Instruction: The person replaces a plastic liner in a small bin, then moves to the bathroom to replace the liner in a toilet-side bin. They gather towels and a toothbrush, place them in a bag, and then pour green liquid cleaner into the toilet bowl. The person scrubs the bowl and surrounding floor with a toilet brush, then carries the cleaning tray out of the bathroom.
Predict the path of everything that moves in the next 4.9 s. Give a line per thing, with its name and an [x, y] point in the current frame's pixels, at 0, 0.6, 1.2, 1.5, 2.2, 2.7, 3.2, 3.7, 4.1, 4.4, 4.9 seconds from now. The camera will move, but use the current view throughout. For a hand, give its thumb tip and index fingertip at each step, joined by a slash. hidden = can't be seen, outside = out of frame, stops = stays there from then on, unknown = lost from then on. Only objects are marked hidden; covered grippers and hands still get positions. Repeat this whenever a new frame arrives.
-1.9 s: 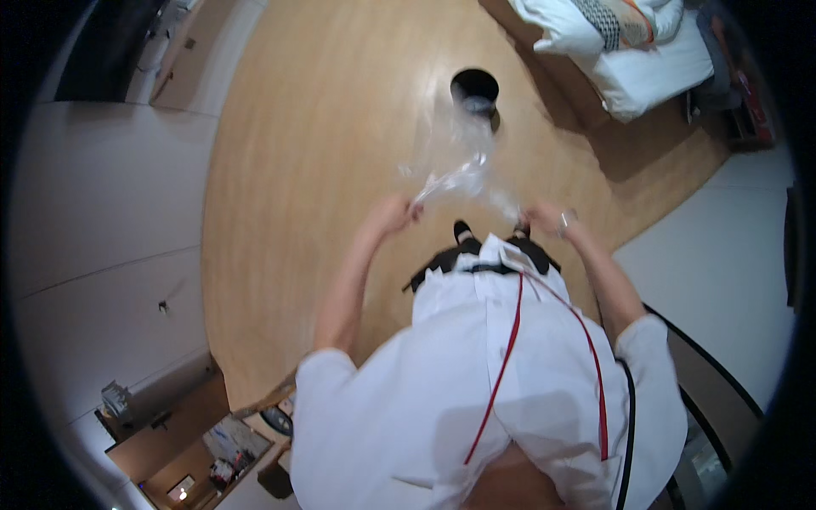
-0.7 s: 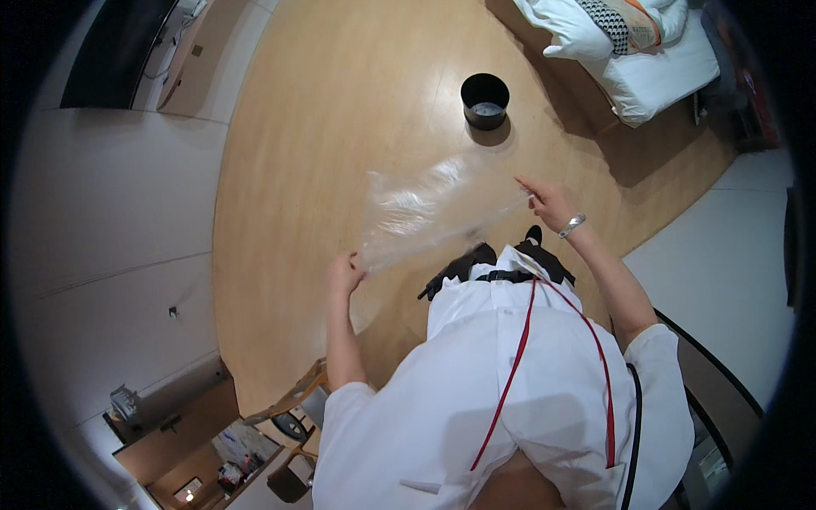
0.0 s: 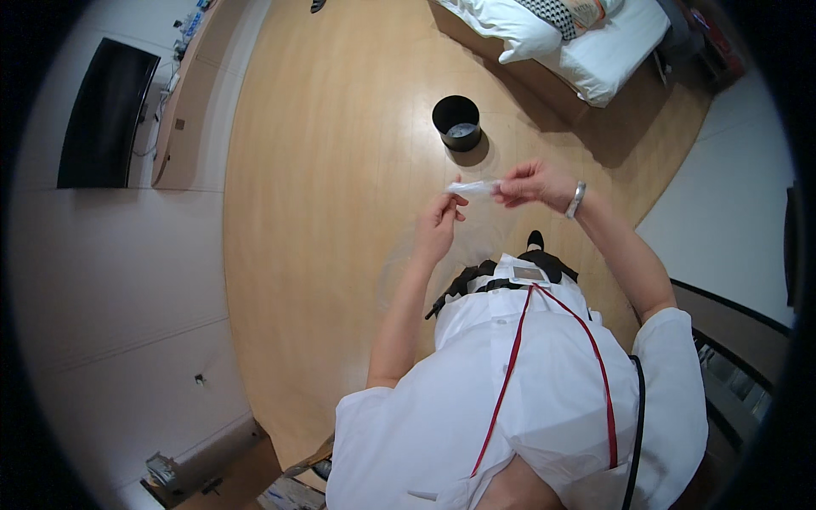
clear plastic bin liner: [456, 229] [495, 226] [534, 219] [560, 214] [585, 206] [591, 169] [583, 154] [534, 45] [467, 111] [468, 131] [469, 140]
left hand: [462, 206]/[469, 191] [483, 212]/[482, 202] [516, 185]/[515, 180] [552, 176]/[551, 172] [571, 171]/[566, 173] [564, 140]/[560, 143] [565, 135]/[558, 138] [500, 122]/[500, 117] [456, 145]/[456, 147] [456, 156]/[454, 158] [460, 149]/[458, 151]
right hand: [503, 176]/[501, 183] [503, 181]/[501, 193] [536, 182]/[536, 168] [568, 175]/[571, 166] [593, 163]/[595, 161] [569, 182]/[573, 187] [606, 140]/[603, 131] [513, 15]/[528, 7] [448, 106]/[449, 92] [452, 128]/[456, 117] [462, 139]/[466, 140]

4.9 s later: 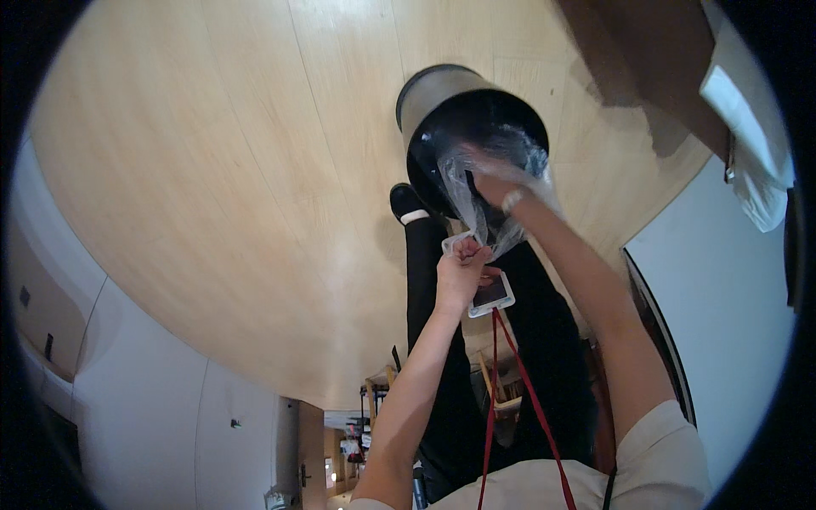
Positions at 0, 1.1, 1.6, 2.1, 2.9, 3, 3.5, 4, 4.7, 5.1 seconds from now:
clear plastic bin liner: [491, 189] [471, 137] [466, 114] [467, 144] [415, 358] [416, 348] [425, 387] [432, 385] [432, 385] hidden
round black and metal bin: [469, 140] [463, 121] [460, 113] [467, 133] [420, 318] [418, 319] [422, 368] [428, 372] [428, 372] hidden
left hand: [486, 249]/[482, 251] [392, 90]/[385, 104] [412, 54]/[419, 49] [387, 203]/[368, 192] [570, 376]/[560, 370] [566, 388]/[556, 383] [620, 410]/[613, 403] [624, 388]/[616, 377] [715, 386]/[709, 379] [711, 386]/[710, 381]
right hand: [467, 169]/[468, 151] [525, 167]/[536, 98] [518, 121]/[520, 89] [533, 133]/[529, 120] [470, 264]/[458, 254] [437, 271]/[433, 260] [422, 331]/[422, 313] [460, 255]/[452, 237] [523, 404]/[524, 393] [593, 384]/[592, 383]

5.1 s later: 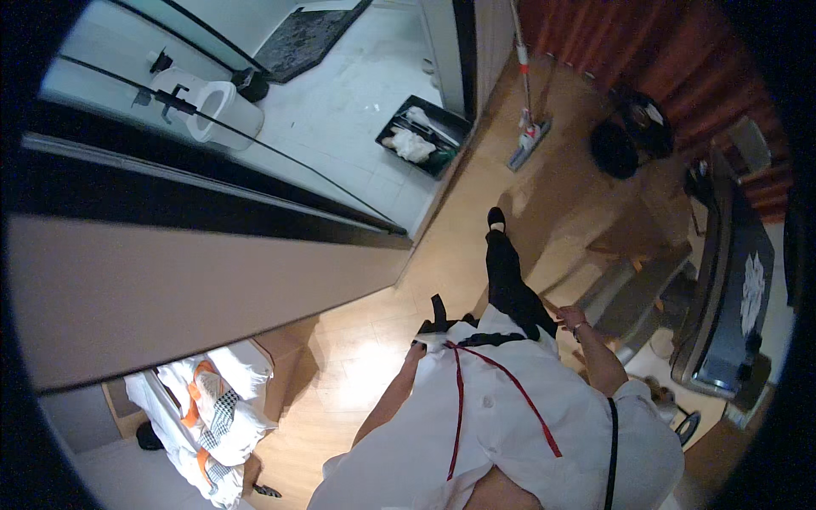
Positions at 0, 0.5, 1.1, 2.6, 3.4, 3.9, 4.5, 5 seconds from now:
clear plastic bin liner: hidden hidden [353, 83] [214, 58] [122, 125] stops
white toilet lid: [172, 92] [172, 92] [172, 92] [172, 92] [162, 97] [181, 108] stops
left hand: [426, 344]/[427, 340] [442, 253]/[436, 247] [350, 78]/[358, 82] [189, 83]/[192, 82] [95, 139]/[95, 144] [88, 143]/[90, 143] [84, 142]/[86, 143] [84, 147]/[86, 148]
right hand: [558, 311]/[556, 314] [532, 135]/[531, 136] [363, 79]/[361, 84] [239, 29]/[244, 31] [159, 74]/[162, 74] [168, 99]/[169, 95] stops

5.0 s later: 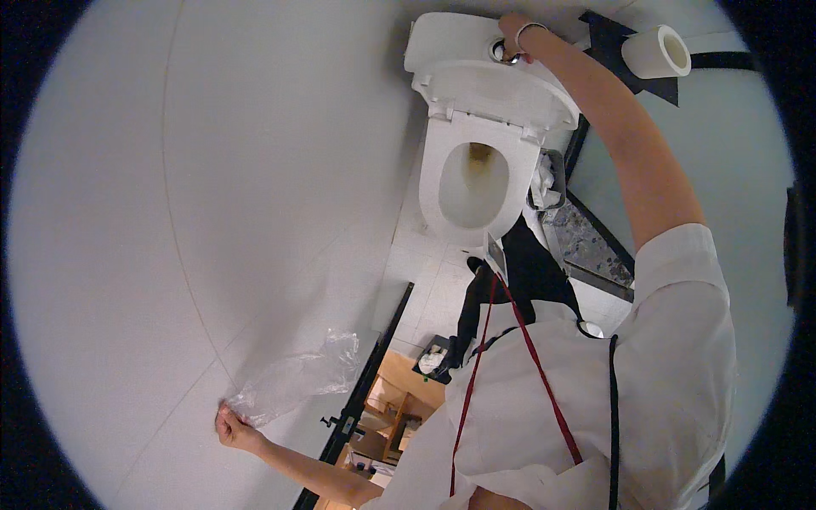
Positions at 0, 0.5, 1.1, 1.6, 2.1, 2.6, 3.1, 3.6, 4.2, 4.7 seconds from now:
clear plastic bin liner: [296, 380] [295, 377] [298, 367] [439, 388] [512, 437] [521, 466] [522, 465] [532, 452] [512, 442] [515, 446]
white toilet lid: [493, 92] [493, 88] [498, 71] stops
left hand: [221, 407]/[226, 405] [221, 405]/[226, 404] [232, 383]/[234, 378] [435, 378]/[438, 373] [508, 438]/[526, 427] [524, 463]/[524, 460] [525, 460]/[526, 454] [527, 463]/[546, 441] [512, 436]/[515, 432] [506, 441]/[516, 435]
right hand: [510, 56]/[516, 46] [507, 50]/[509, 36] [380, 239]/[376, 178] [453, 390]/[458, 383] [525, 441]/[528, 434] [529, 473]/[534, 464] [537, 474]/[538, 470] [537, 460]/[537, 448] [509, 442]/[526, 433] [531, 448]/[531, 443]

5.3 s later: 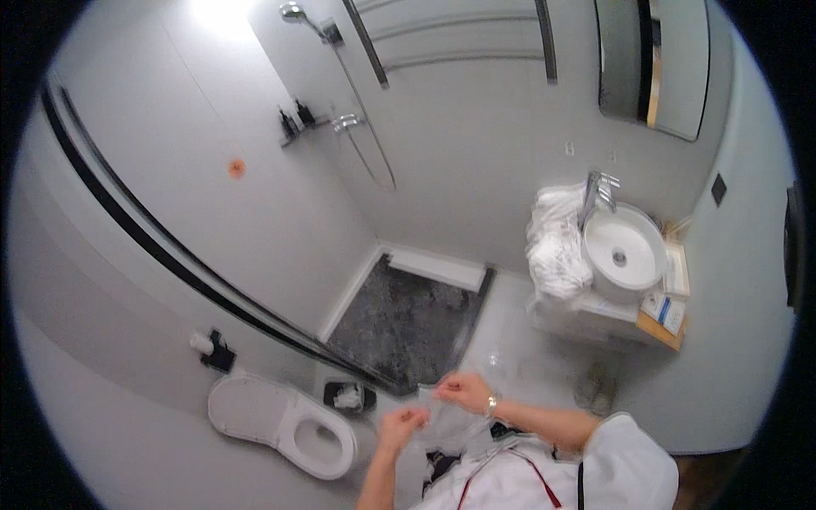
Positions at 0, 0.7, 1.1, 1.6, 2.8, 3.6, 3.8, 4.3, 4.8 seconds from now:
clear plastic bin liner: [449, 418] [433, 399] [446, 401] [433, 393] [419, 414] [446, 398] [438, 410] [434, 427] [435, 431]
left hand: [422, 413]/[425, 412] [412, 404]/[410, 407] [420, 401]/[415, 408] [365, 393]/[362, 394] [361, 480]/[358, 480] [434, 402]/[435, 381] [422, 397]/[425, 381] [416, 413]/[413, 405] [411, 410]/[407, 408]
right hand: [434, 394]/[438, 391] [423, 408]/[425, 393] [438, 398]/[441, 403] [495, 348]/[501, 355] [478, 347]/[470, 345] [441, 361]/[447, 364] [450, 382]/[451, 388] [426, 391]/[430, 393] [421, 402]/[424, 404]

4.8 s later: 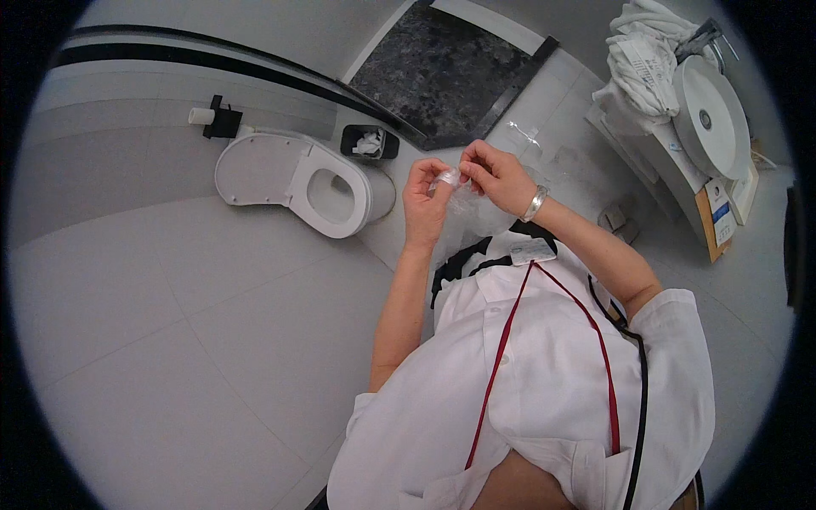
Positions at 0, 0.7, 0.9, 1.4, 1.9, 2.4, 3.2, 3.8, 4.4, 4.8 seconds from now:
clear plastic bin liner: [474, 210] [481, 214] [483, 215] [474, 206] [454, 232] [393, 261] [429, 236] [448, 212] [433, 209] [448, 205]
dark rectangular bin: [370, 143] [370, 143] [370, 143] [370, 143] [370, 143] [366, 140] [468, 175] [469, 165] [473, 168] [470, 157]
used liner with white tissues: [369, 143] [369, 143] [369, 143] [369, 143] [369, 143] [370, 143] [468, 174] [470, 171] [469, 172] [464, 160]
left hand: [449, 174]/[444, 170] [450, 174]/[452, 166] [455, 175]/[459, 168] [455, 182]/[456, 174] [426, 234]/[424, 234] [385, 264]/[383, 263] [406, 244]/[408, 235] [441, 186]/[439, 188] [449, 194]/[449, 195] [443, 189]/[439, 196]
right hand: [465, 166]/[468, 170] [460, 186]/[468, 164] [466, 173]/[472, 161] [459, 173]/[459, 166] [426, 147]/[435, 149] [376, 158]/[386, 160] [493, 193]/[494, 201] [491, 199]/[494, 201] [474, 193]/[478, 193] [490, 180]/[492, 179]

